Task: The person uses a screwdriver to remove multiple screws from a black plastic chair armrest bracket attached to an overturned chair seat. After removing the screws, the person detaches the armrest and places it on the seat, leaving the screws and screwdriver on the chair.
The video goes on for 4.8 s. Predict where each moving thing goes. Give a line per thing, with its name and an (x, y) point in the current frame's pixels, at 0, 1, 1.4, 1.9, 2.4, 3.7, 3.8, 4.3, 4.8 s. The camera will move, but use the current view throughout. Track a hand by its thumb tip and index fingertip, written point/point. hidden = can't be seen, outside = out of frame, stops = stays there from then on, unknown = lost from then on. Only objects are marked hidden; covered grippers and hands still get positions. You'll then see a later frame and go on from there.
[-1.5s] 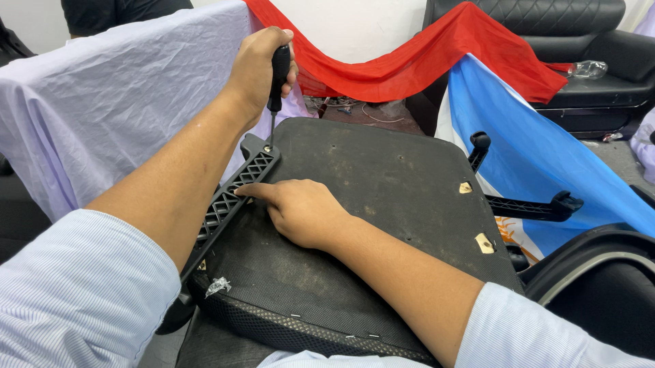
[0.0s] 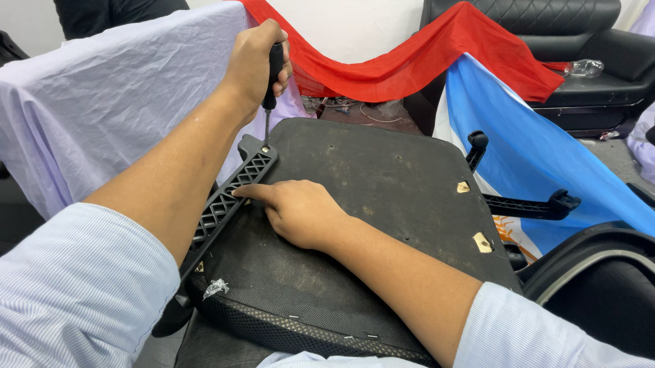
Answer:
left hand: (280, 30)/(281, 56) (284, 26)/(292, 59) (295, 43)/(283, 52) (270, 27)/(277, 40) (265, 33)/(273, 41) (296, 27)/(299, 30) (296, 29)/(299, 31) (310, 44)/(289, 41) (283, 21)/(291, 41)

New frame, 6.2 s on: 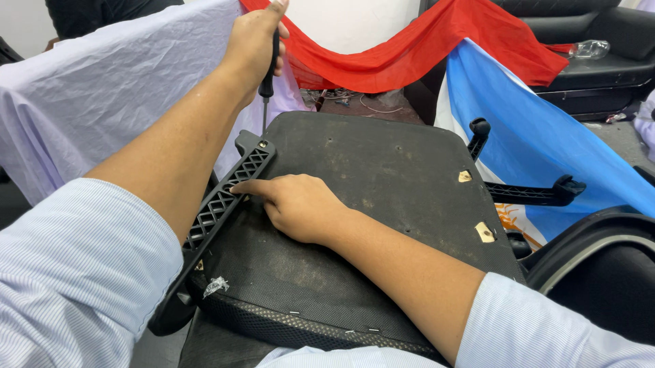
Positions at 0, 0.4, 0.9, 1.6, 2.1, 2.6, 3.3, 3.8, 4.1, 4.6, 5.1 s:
black-handled screwdriver: (266, 84) (272, 85) (258, 85) (255, 85) (258, 87) (254, 86) (253, 87) (254, 83) (256, 87) (252, 89) (251, 89)
left hand: (281, 6)/(280, 36) (295, 21)/(282, 38) (271, 15)/(266, 30) (272, 21)/(260, 32) (274, 23)/(259, 34) (249, 13)/(266, 37) (260, 10)/(259, 35) (253, 8)/(260, 35) (257, 15)/(264, 42) (252, 18)/(258, 44) (248, 17)/(255, 44)

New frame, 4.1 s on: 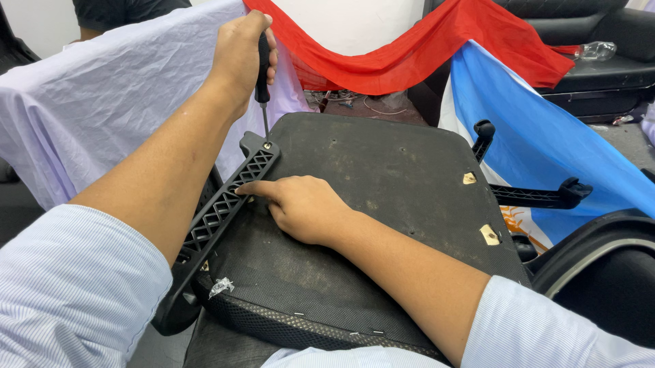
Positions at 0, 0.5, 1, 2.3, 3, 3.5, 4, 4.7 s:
left hand: (264, 18)/(270, 45) (258, 21)/(265, 46) (255, 20)/(261, 47) (281, 21)/(273, 41) (259, 15)/(279, 48) (274, 22)/(270, 49) (267, 21)/(269, 45) (246, 16)/(261, 46)

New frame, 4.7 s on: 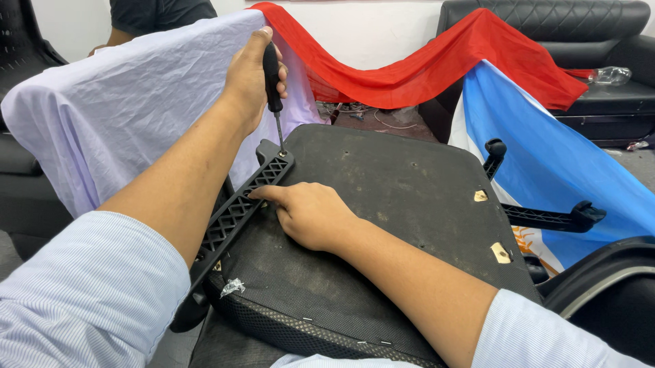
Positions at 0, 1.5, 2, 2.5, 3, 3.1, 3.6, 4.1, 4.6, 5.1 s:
black-handled screwdriver: (274, 98) (279, 91) (280, 95) (288, 98) (287, 96) (286, 97) (284, 95) (283, 102) (284, 100) (281, 97)
left hand: (266, 28)/(278, 57) (273, 17)/(287, 50) (278, 27)/(290, 59) (297, 29)/(307, 64) (306, 33)/(292, 50) (307, 36)/(290, 49) (283, 23)/(296, 49) (294, 38)/(287, 46) (290, 14)/(288, 58) (288, 19)/(285, 59)

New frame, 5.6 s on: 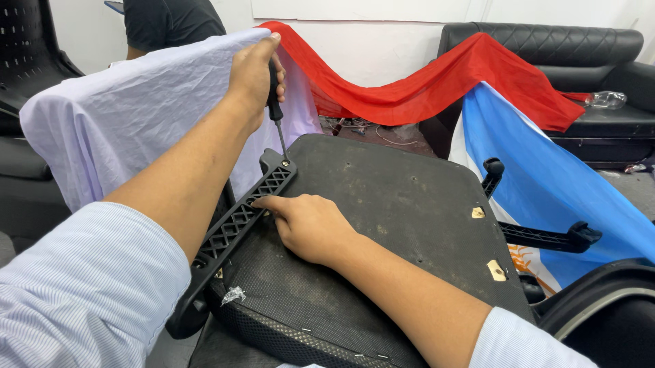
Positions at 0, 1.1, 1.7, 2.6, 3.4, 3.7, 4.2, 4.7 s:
black-handled screwdriver: (274, 106) (287, 105) (294, 107) stops
left hand: (275, 34)/(276, 64) (300, 30)/(295, 61) (302, 37)/(309, 72) (311, 42)/(320, 66) (313, 46)/(318, 68) (324, 54)/(313, 65) (314, 53)/(311, 70) (314, 37)/(311, 57)

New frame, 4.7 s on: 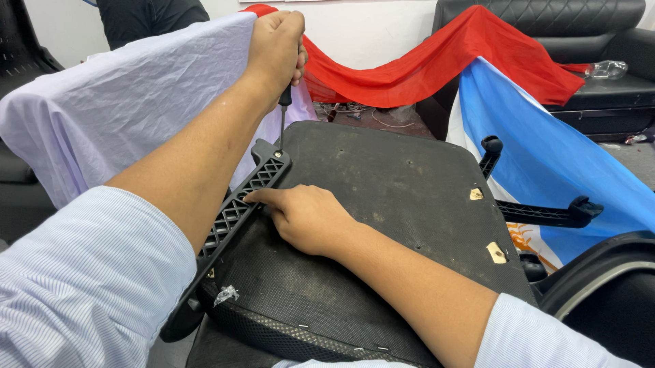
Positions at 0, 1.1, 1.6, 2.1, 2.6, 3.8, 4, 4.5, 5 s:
black-handled screwdriver: (286, 96) (276, 97) (270, 95) (287, 99) (296, 102) (287, 100) (287, 100) (284, 96) (278, 97)
left hand: (299, 20)/(296, 41) (275, 19)/(276, 42) (265, 23)/(267, 43) (297, 22)/(301, 54) (328, 46)/(311, 56) (308, 37)/(300, 49) (312, 32)/(308, 54) (302, 30)/(289, 46) (297, 25)/(291, 49)

